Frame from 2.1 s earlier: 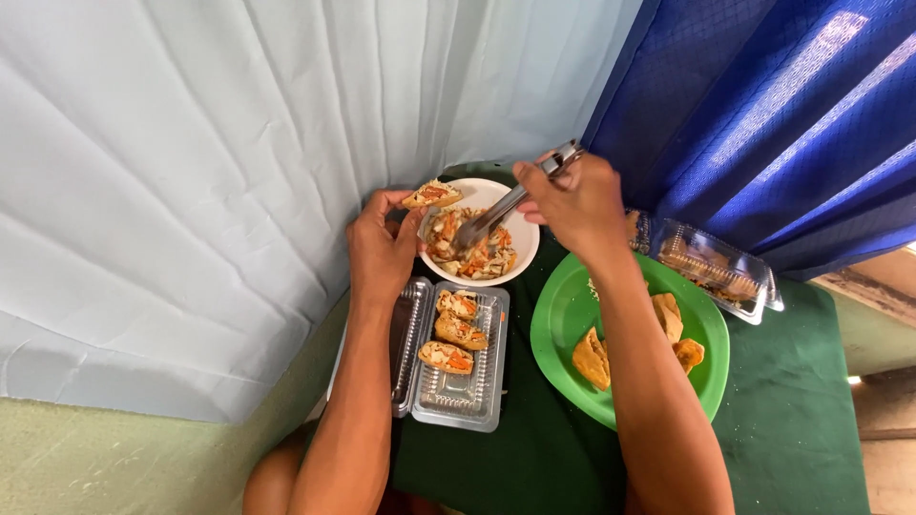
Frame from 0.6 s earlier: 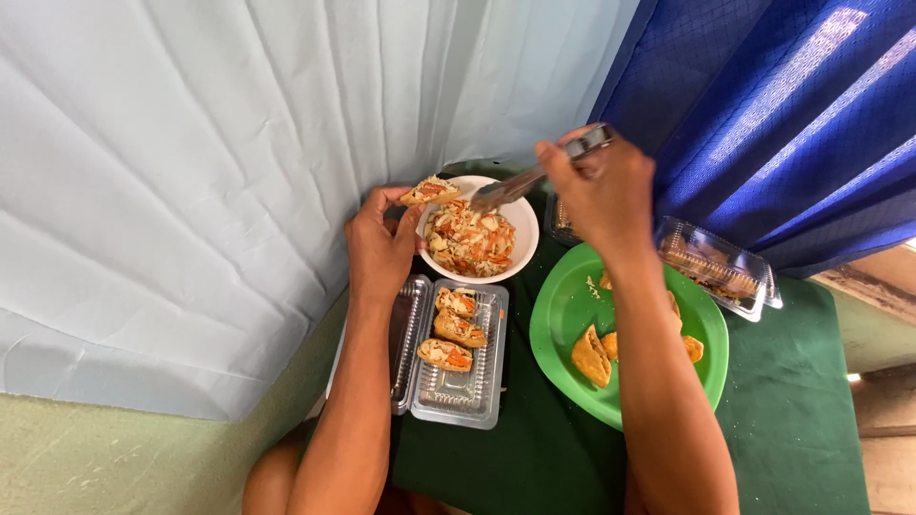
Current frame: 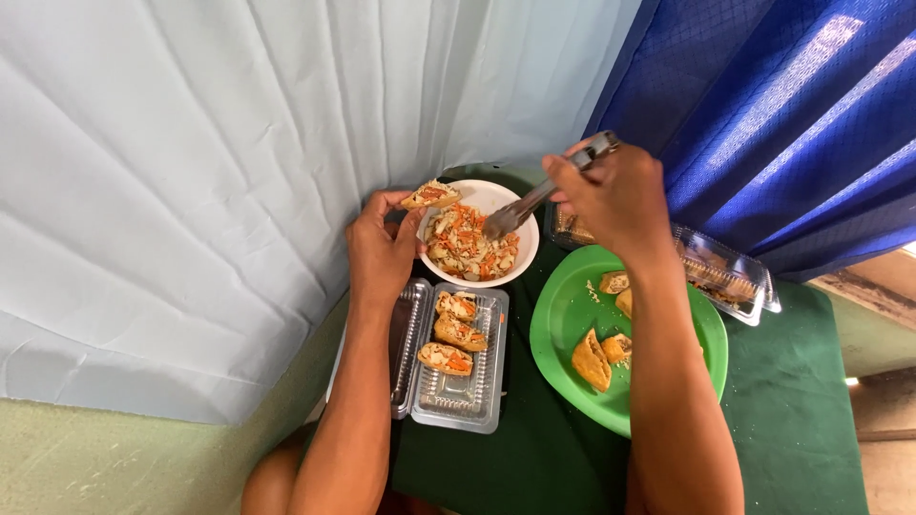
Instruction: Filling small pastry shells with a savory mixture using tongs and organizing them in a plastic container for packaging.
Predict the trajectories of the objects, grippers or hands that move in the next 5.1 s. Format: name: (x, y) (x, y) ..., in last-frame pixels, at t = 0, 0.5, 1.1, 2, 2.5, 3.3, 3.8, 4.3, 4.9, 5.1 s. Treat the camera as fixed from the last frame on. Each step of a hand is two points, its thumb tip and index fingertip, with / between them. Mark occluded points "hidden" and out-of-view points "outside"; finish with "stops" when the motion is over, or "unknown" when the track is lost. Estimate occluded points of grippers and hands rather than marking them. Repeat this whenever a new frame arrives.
metal tongs: (548, 187) (530, 177) (556, 184) (536, 180) (498, 207) (527, 185) (535, 183) (526, 197) (542, 183) (501, 201)
right hand: (550, 165)/(559, 168) (539, 157)/(548, 159) (559, 160)/(573, 168) (537, 153)/(555, 165) (502, 189)/(513, 186) (534, 164)/(542, 167) (527, 167)/(547, 167) (527, 168)/(549, 196) (544, 154)/(563, 167) (496, 187)/(514, 183)

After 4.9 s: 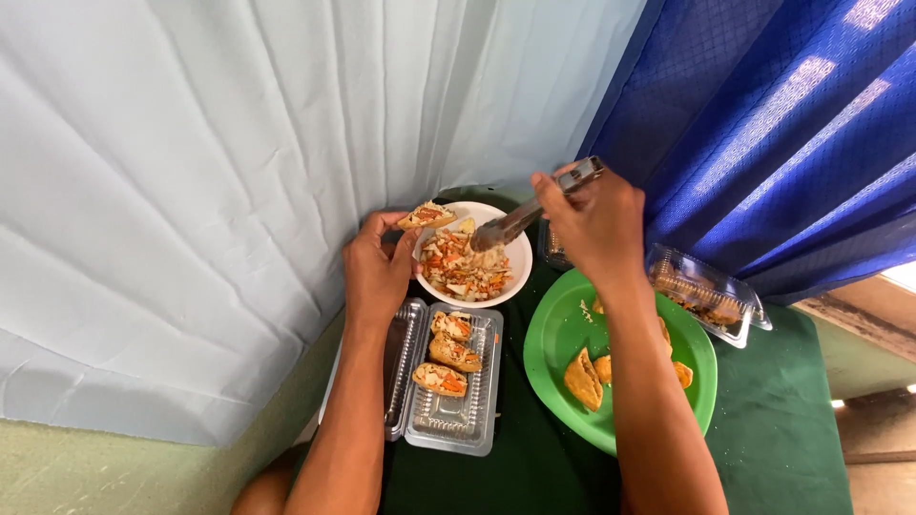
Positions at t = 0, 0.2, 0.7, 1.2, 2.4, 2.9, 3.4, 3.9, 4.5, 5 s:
metal tongs: (535, 206) (495, 223) (545, 209) (562, 206) (554, 208) (544, 193) (556, 179) (528, 197) (531, 197) (560, 207)
stuffed pastry shell: (425, 216) (425, 217) (428, 217) (441, 233) stops
left hand: (413, 230)/(410, 219) (413, 228)/(410, 220) (415, 231)/(411, 221) (423, 244)/(426, 228) (423, 241)/(422, 227) (426, 247)/(429, 230) (426, 243)/(425, 230) (432, 242)/(423, 226) (437, 243)/(428, 230) (427, 242)/(427, 227)
right hand: (537, 179)/(555, 191) (490, 209)/(508, 205) (544, 184)/(561, 191) (570, 182)/(575, 183) (556, 187)/(565, 187) (561, 170)/(565, 167) (600, 146)/(595, 161) (565, 166)/(561, 185) (572, 161)/(566, 180) (572, 172)/(578, 183)

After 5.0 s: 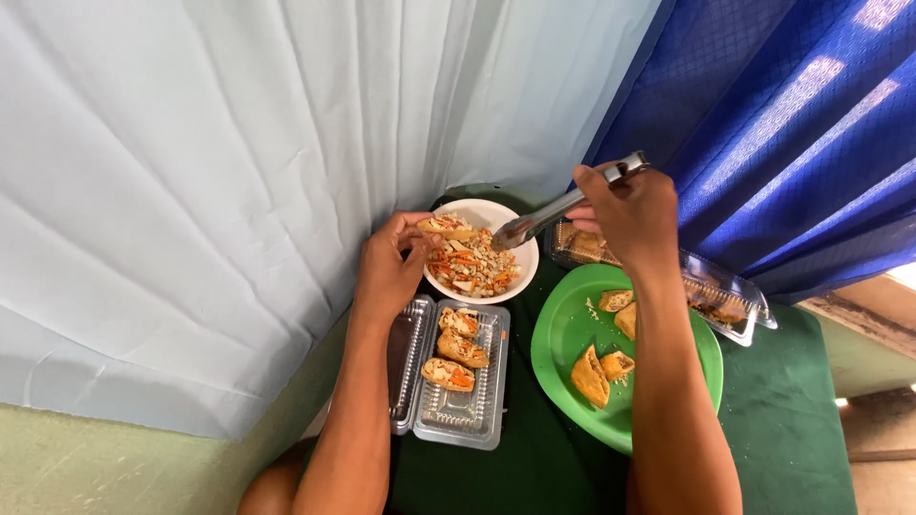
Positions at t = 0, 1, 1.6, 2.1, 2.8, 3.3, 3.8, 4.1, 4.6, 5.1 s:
metal tongs: (567, 202) (555, 200) (535, 205) (550, 211) (576, 193) (580, 187) (549, 200) (555, 201) (536, 213) (580, 180)
right hand: (581, 167)/(586, 179) (559, 174)/(572, 179) (534, 187)/(544, 190) (543, 193)/(559, 195) (588, 166)/(590, 171) (597, 155)/(605, 164) (553, 175)/(567, 179) (556, 179)/(568, 181) (530, 212)/(540, 201) (596, 161)/(597, 162)

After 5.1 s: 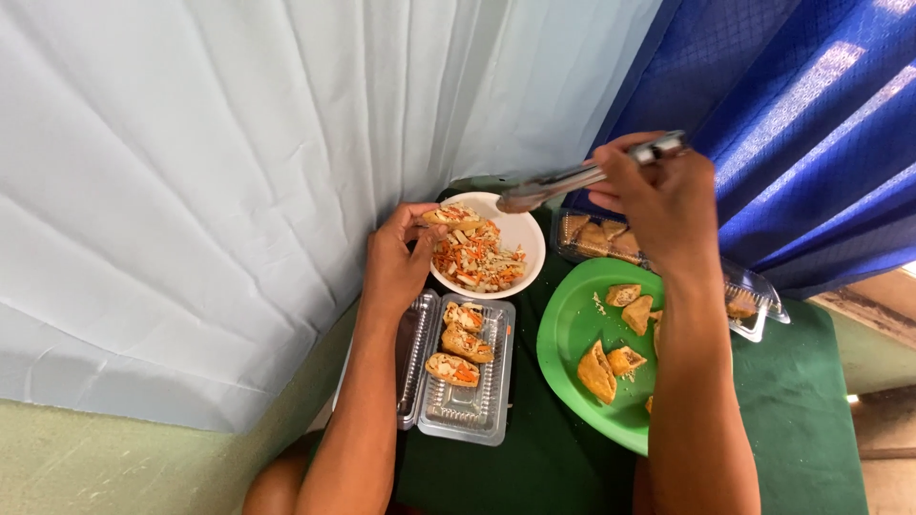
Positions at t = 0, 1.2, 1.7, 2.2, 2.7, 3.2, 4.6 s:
metal tongs: (588, 173) (574, 164) (567, 165) (545, 182) (601, 177) (553, 198) (566, 194)
right hand: (605, 154)/(606, 154) (623, 132)/(615, 143) (615, 135)/(602, 148) (586, 147)/(583, 158) (625, 147)/(622, 163) (556, 172)/(567, 184) (564, 178)/(574, 176)

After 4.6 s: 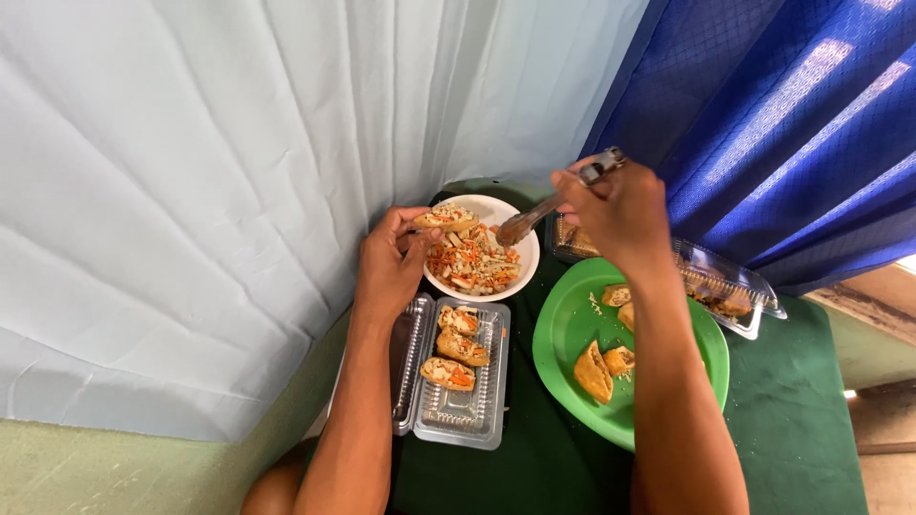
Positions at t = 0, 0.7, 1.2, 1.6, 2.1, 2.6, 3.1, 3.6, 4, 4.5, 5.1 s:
metal tongs: (558, 197) (548, 200) (544, 203) (583, 172) (552, 183) (557, 175) (534, 190) (524, 176) (539, 183) (576, 232) (534, 254)
stuffed pastry shell: (447, 219) (445, 220) (444, 222) (444, 225) (449, 230) (446, 224) (437, 227) (433, 229) (439, 229) (447, 235) (453, 249)
left hand: (432, 231)/(429, 212) (433, 232)/(429, 214) (432, 231)/(428, 213) (432, 236)/(431, 219) (442, 239)/(440, 221) (439, 237)/(435, 218) (429, 240)/(432, 222) (427, 238)/(425, 222) (428, 241)/(427, 226) (437, 251)/(434, 231) (445, 263)/(446, 240)
right hand: (556, 181)/(565, 179) (546, 186)/(558, 185) (544, 188)/(555, 186) (615, 140)/(611, 152) (575, 143)/(575, 160) (600, 139)/(596, 152) (569, 155)/(565, 178) (556, 137)/(552, 166) (582, 145)/(574, 166) (646, 226)/(627, 241) (589, 242)/(568, 266)

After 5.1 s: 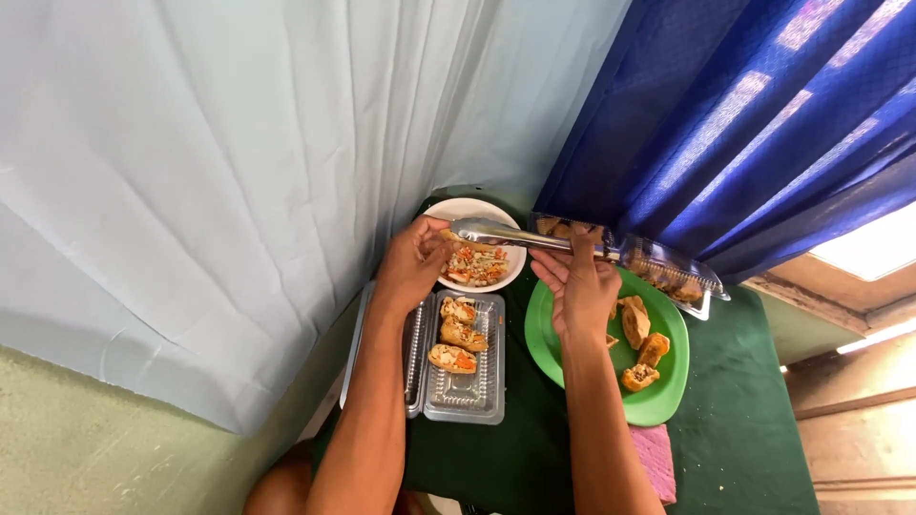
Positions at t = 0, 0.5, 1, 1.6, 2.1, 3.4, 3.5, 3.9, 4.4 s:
metal tongs: (535, 239) (538, 239) (556, 244) (564, 233) (548, 238) (542, 239) (542, 240) (544, 238) (532, 242)
right hand: (584, 227)/(565, 249) (587, 224)/(564, 247) (605, 233)/(583, 252) (608, 226)/(602, 231) (566, 242)/(576, 235) (592, 234)/(573, 253) (590, 236)/(572, 255) (594, 231)/(576, 250) (581, 235)/(564, 254)

